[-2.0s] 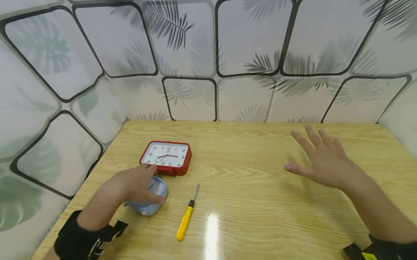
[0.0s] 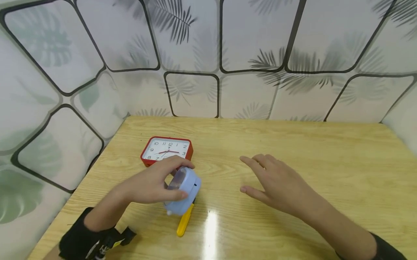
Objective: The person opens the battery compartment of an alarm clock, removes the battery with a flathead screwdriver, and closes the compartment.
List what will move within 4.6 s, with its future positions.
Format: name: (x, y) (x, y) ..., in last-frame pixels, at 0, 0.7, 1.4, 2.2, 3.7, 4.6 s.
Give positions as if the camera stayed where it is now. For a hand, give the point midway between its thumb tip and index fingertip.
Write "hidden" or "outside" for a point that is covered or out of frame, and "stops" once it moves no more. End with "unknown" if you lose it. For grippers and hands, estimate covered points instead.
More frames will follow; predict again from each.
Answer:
light blue alarm clock: (182, 191) (196, 186) (207, 187) (224, 193) (251, 181) (244, 198)
light blue battery cover: hidden hidden (218, 201) (231, 207) (250, 187) (246, 206)
left hand: (190, 180) (201, 174) (207, 165) (212, 170) (187, 212) (192, 210)
right hand: (242, 173) (233, 181) (225, 193) (230, 191) (252, 180) (245, 197)

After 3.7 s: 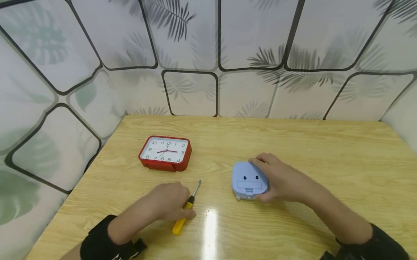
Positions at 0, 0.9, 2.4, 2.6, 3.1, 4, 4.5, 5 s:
light blue alarm clock: (250, 181) (243, 198) (242, 197) (242, 197) (242, 197) (243, 197) (240, 195) (240, 195)
yellow flathead screwdriver: (187, 209) (190, 209) (193, 194) stops
light blue battery cover: (250, 186) (245, 205) (240, 204) (239, 203) (251, 201) hidden hidden (269, 179)
left hand: (186, 212) (191, 210) (221, 217) (222, 217) (221, 218) (221, 217) stops
right hand: (251, 179) (244, 197) (245, 207) (246, 207) (246, 205) (265, 178) (274, 177) (272, 183)

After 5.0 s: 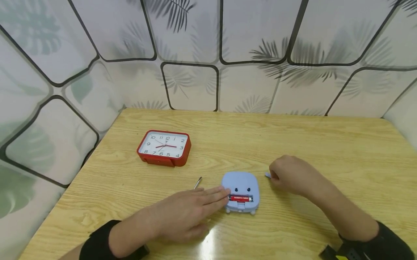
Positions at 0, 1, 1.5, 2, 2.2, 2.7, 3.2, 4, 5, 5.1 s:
yellow flathead screwdriver: (194, 188) (184, 203) (185, 200) (200, 192) (215, 188) (244, 179) (266, 164) (268, 176) (279, 185) (279, 185)
left hand: (219, 212) (186, 203) (188, 198) (202, 190) (212, 185) (228, 181) (228, 188) (229, 202) (229, 202) unknown
right hand: (273, 180) (270, 185) (270, 187) (265, 180) (252, 176) (251, 177) (271, 160) (267, 174) (276, 190) (277, 191)

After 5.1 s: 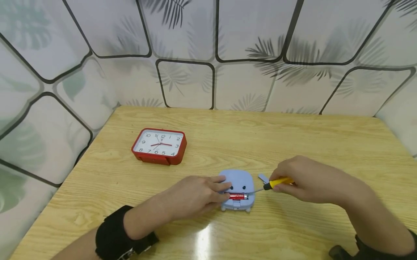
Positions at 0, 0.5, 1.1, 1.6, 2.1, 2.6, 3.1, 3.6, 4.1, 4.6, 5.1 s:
yellow flathead screwdriver: (274, 184) (278, 185) (259, 176) (257, 170) (255, 170) (251, 172) (267, 162) (261, 180) (265, 190) (266, 190) (285, 210)
right hand: (271, 189) (271, 189) (253, 175) (252, 166) (248, 161) (245, 163) (262, 149) (251, 185) (252, 200) stops

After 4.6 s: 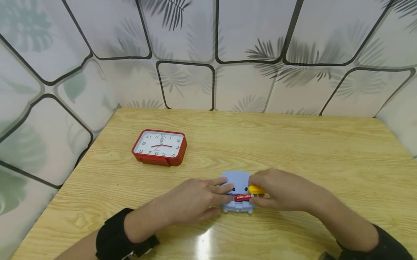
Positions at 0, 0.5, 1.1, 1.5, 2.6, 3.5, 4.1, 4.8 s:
yellow flathead screwdriver: (266, 191) (285, 211) stops
red AA battery: (244, 198) (245, 197) (245, 196) (250, 195) (285, 156) (293, 160) stops
right hand: (252, 199) (252, 199) (251, 198) (254, 194) (285, 156) (295, 159) (268, 180) (269, 191)

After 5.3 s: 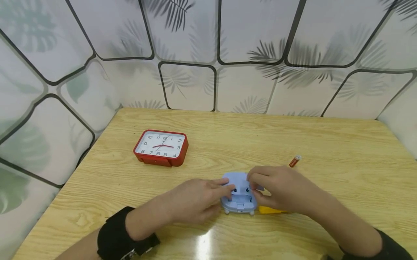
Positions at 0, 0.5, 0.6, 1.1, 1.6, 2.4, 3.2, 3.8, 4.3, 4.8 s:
light blue alarm clock: (240, 193) (240, 193) (240, 193) (240, 193) (240, 193) (240, 193) (243, 200) (241, 179) (232, 185) (231, 187)
light blue battery cover: (255, 188) (237, 199) (237, 199) (236, 200) (236, 199) (240, 201) (245, 208) (247, 188) (245, 198) hidden
left hand: (227, 196) (226, 195) (226, 195) (228, 198) (226, 200) (224, 207) (224, 214) (226, 181) (235, 188) (233, 187)
right hand: (252, 190) (245, 203) (244, 204) (244, 203) (242, 201) (243, 207) (239, 198) (243, 182) (240, 189) (238, 187)

